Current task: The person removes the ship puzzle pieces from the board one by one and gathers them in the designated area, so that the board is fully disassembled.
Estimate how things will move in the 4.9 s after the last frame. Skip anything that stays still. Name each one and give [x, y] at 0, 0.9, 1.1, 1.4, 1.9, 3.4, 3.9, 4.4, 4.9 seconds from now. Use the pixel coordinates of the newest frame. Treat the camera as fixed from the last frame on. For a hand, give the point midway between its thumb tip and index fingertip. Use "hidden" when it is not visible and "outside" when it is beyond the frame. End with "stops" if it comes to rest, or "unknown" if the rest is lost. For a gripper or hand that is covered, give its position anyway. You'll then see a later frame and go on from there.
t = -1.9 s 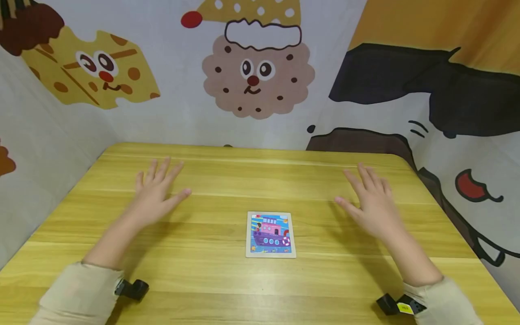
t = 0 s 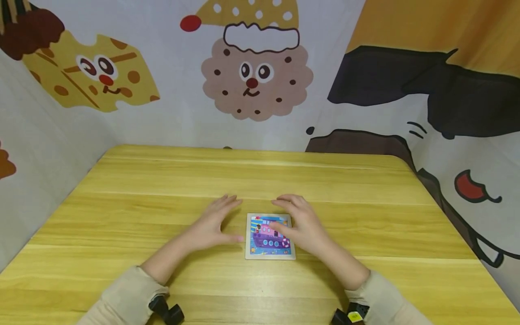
blue striped puzzle piece with red flag: [256, 223] [256, 222] [257, 222] [256, 223] [256, 222] [256, 222] [256, 222] [259, 221] [279, 214]
right hand: [271, 215] [257, 224] [256, 224] [255, 224] [256, 223] [256, 222] [258, 220] [262, 218] [282, 211]

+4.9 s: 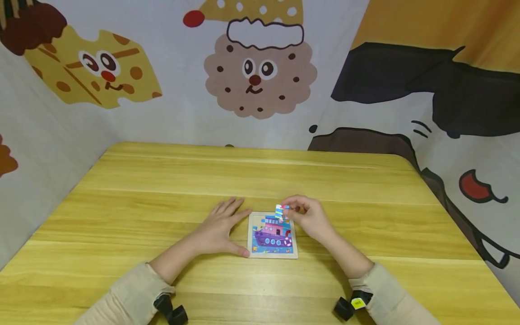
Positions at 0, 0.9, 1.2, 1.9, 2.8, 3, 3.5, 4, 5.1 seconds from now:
blue striped puzzle piece with red flag: [281, 212] [305, 213] stops
right hand: [284, 210] [307, 209] [307, 211] [306, 213] [300, 210] [295, 212] [280, 221] [273, 225] [268, 225]

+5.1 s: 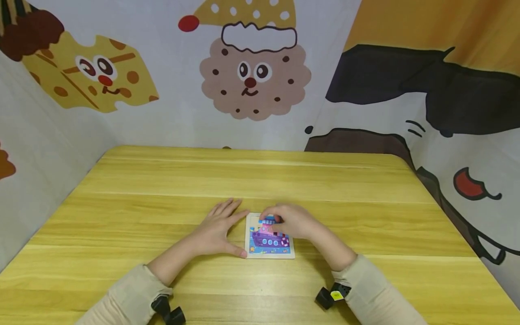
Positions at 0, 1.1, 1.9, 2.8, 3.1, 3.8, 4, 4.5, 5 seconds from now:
puzzle piece with ship cabin windows: [268, 222] [268, 221] [268, 221] [272, 218] [282, 216] [311, 208] [315, 210] [318, 214] [318, 215]
right hand: [265, 226] [265, 225] [267, 222] [275, 214] [286, 212] [316, 206] [320, 207] [323, 211] [322, 212]

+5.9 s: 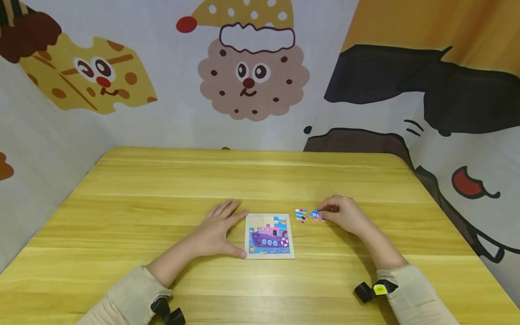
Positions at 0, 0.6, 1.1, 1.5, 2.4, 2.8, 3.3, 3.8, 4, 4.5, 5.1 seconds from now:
right hand: [321, 214] [310, 209] [294, 218] [284, 226] [279, 229] [279, 229] [279, 229] [280, 227] [280, 224] [280, 222] [285, 217]

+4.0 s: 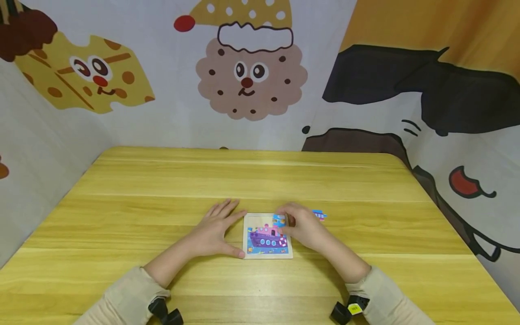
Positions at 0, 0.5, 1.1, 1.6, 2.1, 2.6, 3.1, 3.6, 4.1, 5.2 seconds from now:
blue sky puzzle piece with cloud: [279, 220] [279, 220] [282, 217] [307, 215] [327, 211] [337, 212] [336, 215] [335, 216] [335, 217] hidden
right hand: [278, 224] [278, 222] [284, 217] [308, 213] [329, 209] [339, 209] [338, 213] [336, 214] [337, 212] [301, 221]

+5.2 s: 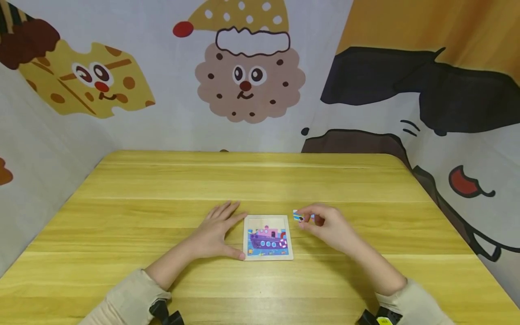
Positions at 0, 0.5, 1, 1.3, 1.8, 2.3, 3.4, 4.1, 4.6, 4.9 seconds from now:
puzzle piece with purple ship bow: [254, 237] [254, 237] [254, 237] [255, 237] [255, 237] [256, 236] [256, 237] [260, 229] [272, 226] [285, 226]
right hand: [300, 222] [275, 232] [259, 237] [258, 238] [258, 240] [258, 239] [260, 236] [265, 229] [276, 226] [290, 227]

